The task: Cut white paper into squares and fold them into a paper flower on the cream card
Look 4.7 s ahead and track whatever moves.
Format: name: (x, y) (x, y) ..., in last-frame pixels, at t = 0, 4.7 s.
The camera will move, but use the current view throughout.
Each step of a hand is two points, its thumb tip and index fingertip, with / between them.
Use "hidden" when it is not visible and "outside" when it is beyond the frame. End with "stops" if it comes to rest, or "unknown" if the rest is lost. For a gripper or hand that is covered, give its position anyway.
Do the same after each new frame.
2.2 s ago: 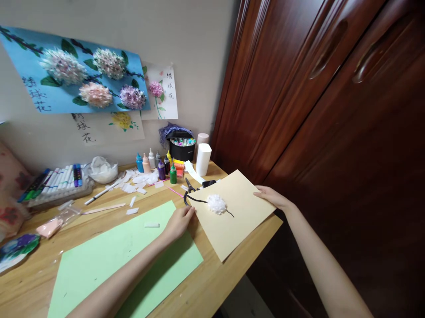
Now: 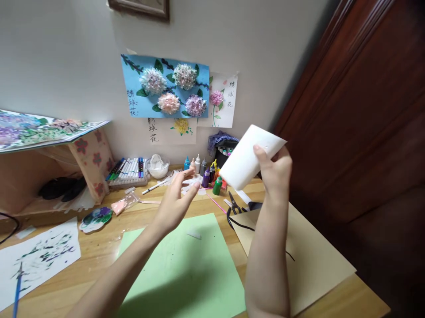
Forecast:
white tissue paper roll: (250, 156) (131, 266)
left hand: (199, 182)/(197, 171) outside

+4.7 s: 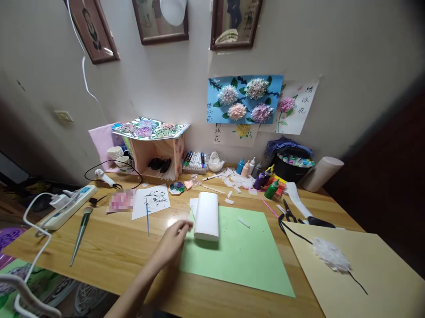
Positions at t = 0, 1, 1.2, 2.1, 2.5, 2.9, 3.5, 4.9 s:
white tissue paper roll: (207, 216) (245, 212) (248, 208) (345, 185) (325, 190) stops
black-handled scissors: (288, 215) (288, 215) (288, 215) (288, 215) (288, 215) (288, 215) (288, 215) (290, 190)
narrow folded white paper strip: (297, 200) (297, 200) (297, 200) (297, 200) (297, 200) (292, 192) (252, 216) (221, 187)
white tissue sheet: hidden (213, 195) (209, 197) (223, 172) (230, 211) (206, 228) (202, 223) (202, 223)
left hand: (192, 233)/(193, 236) (199, 166)/(202, 167) (191, 162)/(191, 170) (209, 176)/(204, 180) (218, 198)/(218, 200) (202, 202)/(202, 200) (258, 210)/(257, 218) (219, 185)/(213, 192)

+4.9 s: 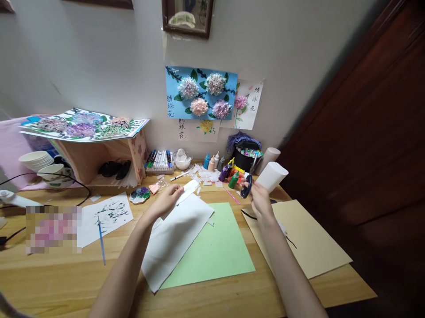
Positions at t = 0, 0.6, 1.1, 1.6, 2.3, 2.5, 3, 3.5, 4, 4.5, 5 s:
black-handled scissors: (248, 182) (200, 220) (202, 224) (202, 223) (201, 222) (200, 221) (210, 214) (201, 223) stops
narrow folded white paper strip: (189, 190) (179, 185) (190, 193) (190, 195) (189, 196) (187, 196) (196, 201) (179, 183) (189, 193) (188, 193) (191, 196)
left hand: (186, 188)/(180, 197) (177, 184)/(171, 194) (186, 193)/(181, 201) (187, 193)/(180, 202) (188, 196)/(179, 203) (188, 195)/(179, 203) (197, 204)/(190, 211) (173, 186)/(167, 192) (183, 193)/(176, 198) (184, 193)/(177, 199) (190, 194)/(183, 202)
right hand: (243, 182)/(244, 180) (205, 210)/(192, 221) (202, 217)/(193, 228) (199, 218)/(197, 229) (196, 220)/(196, 228) (193, 220)/(197, 227) (202, 209)/(205, 215) (203, 215)/(193, 225) (200, 217)/(194, 228) (194, 219)/(195, 227) (194, 220)/(193, 229)

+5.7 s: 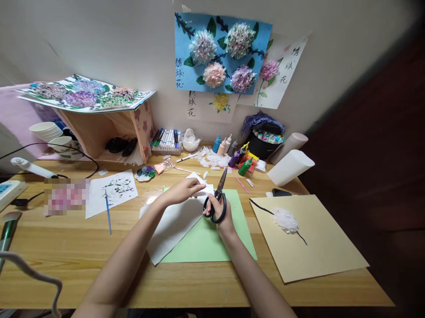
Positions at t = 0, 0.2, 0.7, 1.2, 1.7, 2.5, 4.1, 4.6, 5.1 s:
black-handled scissors: (217, 200) (217, 197) (203, 209) (203, 208) (203, 208) (221, 198) (249, 189) (217, 209) (224, 198)
narrow folded white paper strip: (205, 190) (202, 183) (198, 178) (197, 177) (193, 178) hidden hidden hidden hidden
white tissue sheet: (174, 223) (174, 223) (174, 223) (174, 223) (174, 223) (174, 223) (203, 210) (188, 222) (194, 208)
left hand: (205, 186)/(197, 193) (198, 181)/(190, 187) (194, 177)/(187, 183) (196, 178)/(187, 183) (195, 182)/(186, 187) (198, 190)/(198, 185) (193, 200)/(187, 189) unknown
right hand: (210, 193)/(208, 207) (215, 190)/(207, 199) (203, 200)/(195, 212) (196, 203)/(196, 211) (197, 202)/(198, 211) (222, 186)/(213, 199) (236, 187)/(240, 186) (211, 207)/(211, 206) (210, 198)/(217, 196)

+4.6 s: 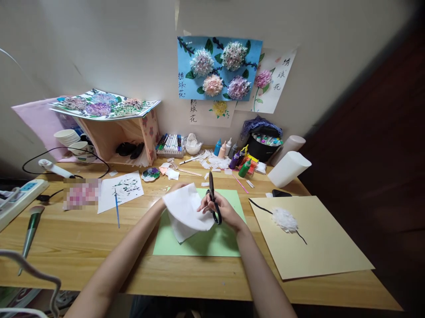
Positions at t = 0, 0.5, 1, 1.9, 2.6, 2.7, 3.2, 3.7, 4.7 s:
black-handled scissors: (214, 201) (222, 194) (227, 194) (239, 198) stops
white tissue sheet: (187, 211) (193, 202) (199, 192) (209, 212) (211, 197) (212, 199) (222, 209) (207, 203) (205, 197)
right hand: (208, 201)/(209, 202) (209, 195)/(216, 194) (227, 195)/(229, 193) unknown

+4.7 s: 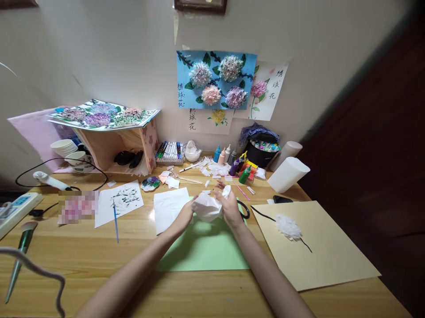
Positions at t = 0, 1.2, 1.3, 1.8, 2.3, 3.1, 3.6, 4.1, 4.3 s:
black-handled scissors: (242, 209) (242, 209) (242, 209) (242, 209) (242, 209) (231, 207) (227, 202) (216, 216) (218, 215)
white tissue sheet: (208, 207) (214, 201) (214, 206) (216, 208) (214, 209) (196, 181) (184, 172) (185, 172) (188, 172)
left hand: (198, 196)/(210, 201) (200, 199)/(203, 196) (199, 200)/(202, 198) (197, 203)/(201, 204) (202, 206)/(202, 204) (202, 184)/(199, 185) (189, 176)/(187, 177) (190, 175)/(188, 174) (192, 176)/(190, 175)
right hand: (215, 191)/(218, 181) (229, 204)/(226, 202) (230, 204)/(227, 204) (232, 202)/(235, 204) (225, 206)/(228, 199) (232, 212)/(234, 209) (229, 212)/(232, 211) (235, 203)/(209, 225) (236, 201)/(211, 224)

